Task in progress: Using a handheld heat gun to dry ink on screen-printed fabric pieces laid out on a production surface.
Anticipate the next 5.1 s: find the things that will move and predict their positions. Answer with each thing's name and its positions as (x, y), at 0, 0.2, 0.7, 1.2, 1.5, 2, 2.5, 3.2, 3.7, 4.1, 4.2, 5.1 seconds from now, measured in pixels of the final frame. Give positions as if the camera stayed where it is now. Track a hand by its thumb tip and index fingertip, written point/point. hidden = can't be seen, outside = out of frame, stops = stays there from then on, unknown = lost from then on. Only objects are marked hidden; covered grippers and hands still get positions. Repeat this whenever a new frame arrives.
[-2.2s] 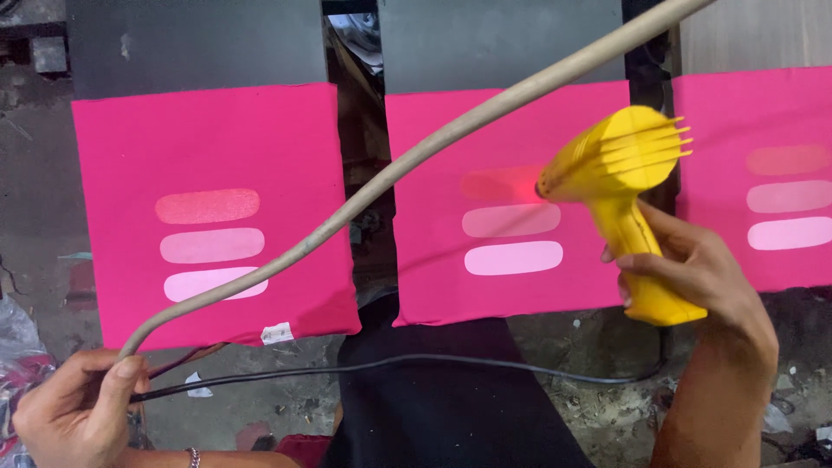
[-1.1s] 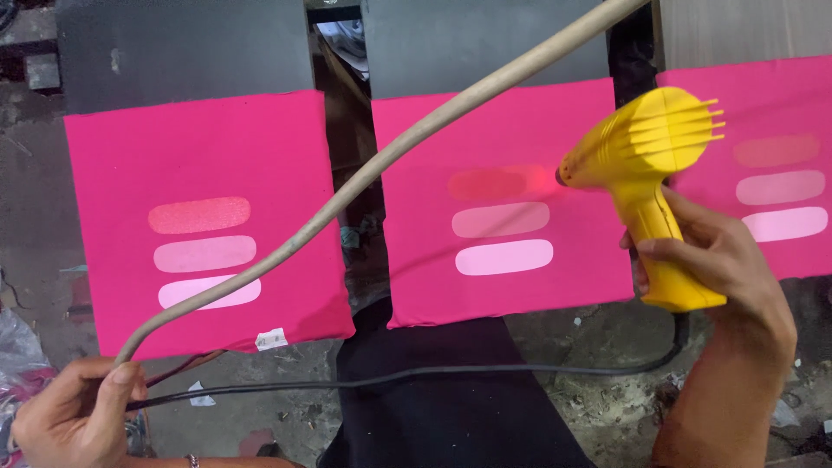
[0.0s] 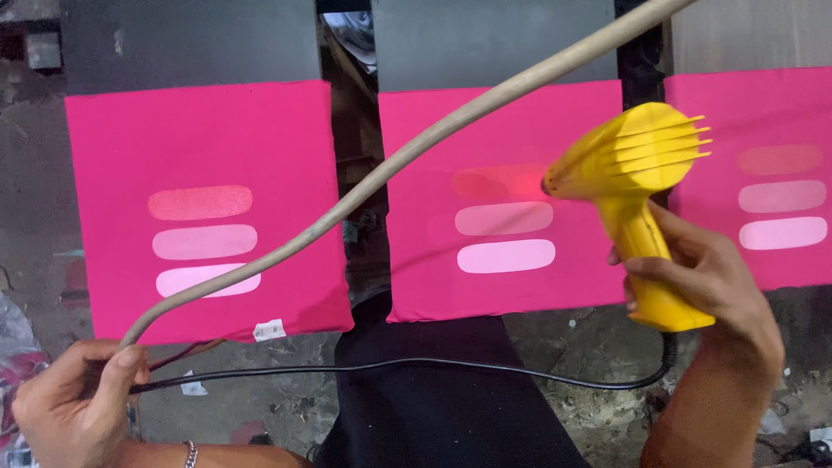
yellow heat gun: (628, 189) (573, 185) (564, 201) (533, 175) (578, 180) (593, 213) (548, 259) (541, 304) (524, 301) (532, 295) (521, 300) (570, 286)
beige power cable: (367, 190) (369, 195) (395, 224) (406, 237) (416, 254) (408, 241) (358, 220) (201, 186) (167, 172) (179, 175) (179, 176) (193, 179)
left hand: (130, 339)/(137, 357) (135, 346)/(144, 365) (154, 369)/(158, 386) (170, 402)/(174, 414) (186, 430)/(186, 438) (170, 416)/(171, 425) (73, 371)/(83, 392) outside/(4, 358) outside outside outside outside/(2, 362)
right hand: (626, 264)/(613, 217) (580, 265)/(570, 205) (580, 274)/(562, 212) (562, 251)/(538, 203) (603, 250)/(577, 208) (613, 277)/(591, 240) (558, 338)/(553, 267) (525, 382)/(530, 326) (510, 376)/(517, 322) (514, 370)/(524, 318) (504, 377)/(515, 314) (542, 351)/(548, 313)

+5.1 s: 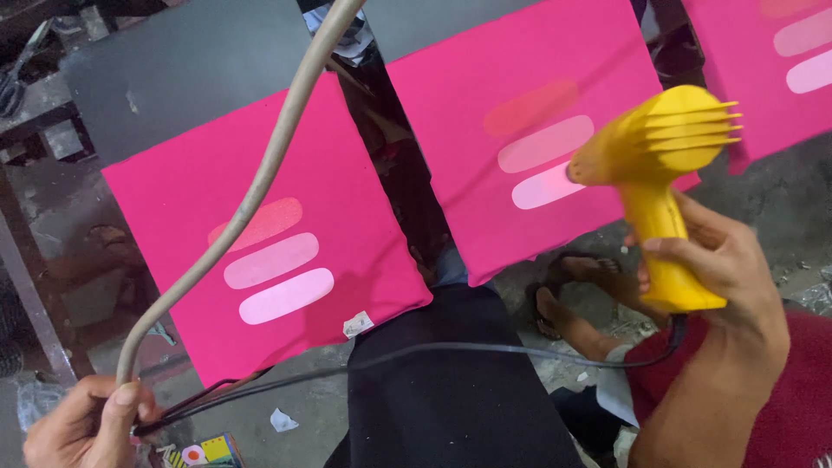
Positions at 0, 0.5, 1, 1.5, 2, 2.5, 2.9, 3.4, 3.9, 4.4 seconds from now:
yellow heat gun: (653, 173) (643, 177) (633, 200) (651, 174) (689, 157) (742, 144) (771, 114) (758, 117) outside (338, 163)
beige power cable: (254, 198) (287, 212) (418, 211) (470, 228) (463, 224) (448, 216) (426, 204) (435, 211) (426, 223) (281, 336)
left hand: (129, 376)/(152, 409) (166, 401)/(185, 427) (285, 452)/(293, 466) outside outside outside outside outside outside outside
right hand: (645, 245)/(635, 211) (657, 251)/(637, 204) (698, 252)/(642, 216) (724, 219)/(665, 190) (754, 201)/(703, 178) (809, 196)/(757, 168) outside/(782, 150) (828, 177)/(762, 151) (459, 64)/(440, 74) (407, 205)/(385, 199)

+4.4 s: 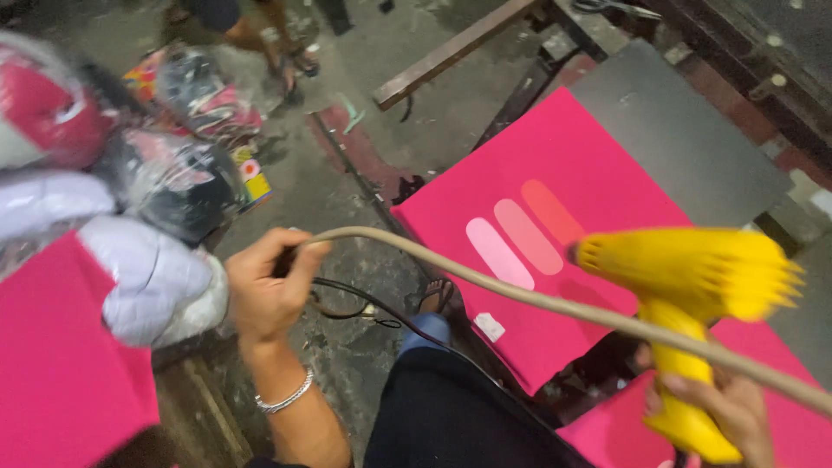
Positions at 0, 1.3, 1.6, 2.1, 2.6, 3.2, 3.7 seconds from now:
yellow heat gun: (685, 302) (595, 177) (599, 171) (603, 199) (590, 154) (609, 224) (664, 251)
beige power cable: (553, 303) (490, 193) (489, 196) (501, 180) (492, 203) (490, 196) (493, 181)
left hand: (323, 240)/(317, 250) (264, 109)/(258, 118) (268, 108)/(262, 117) (274, 107)/(268, 112) (269, 118)/(264, 117) (274, 118)/(267, 124) (273, 115)/(270, 121)
right hand: (672, 380)/(652, 349) (567, 234)/(571, 210) (568, 230)/(576, 206) (579, 257)/(585, 235) (572, 229)/(570, 219) (582, 280)/(592, 255) (629, 313)/(650, 274)

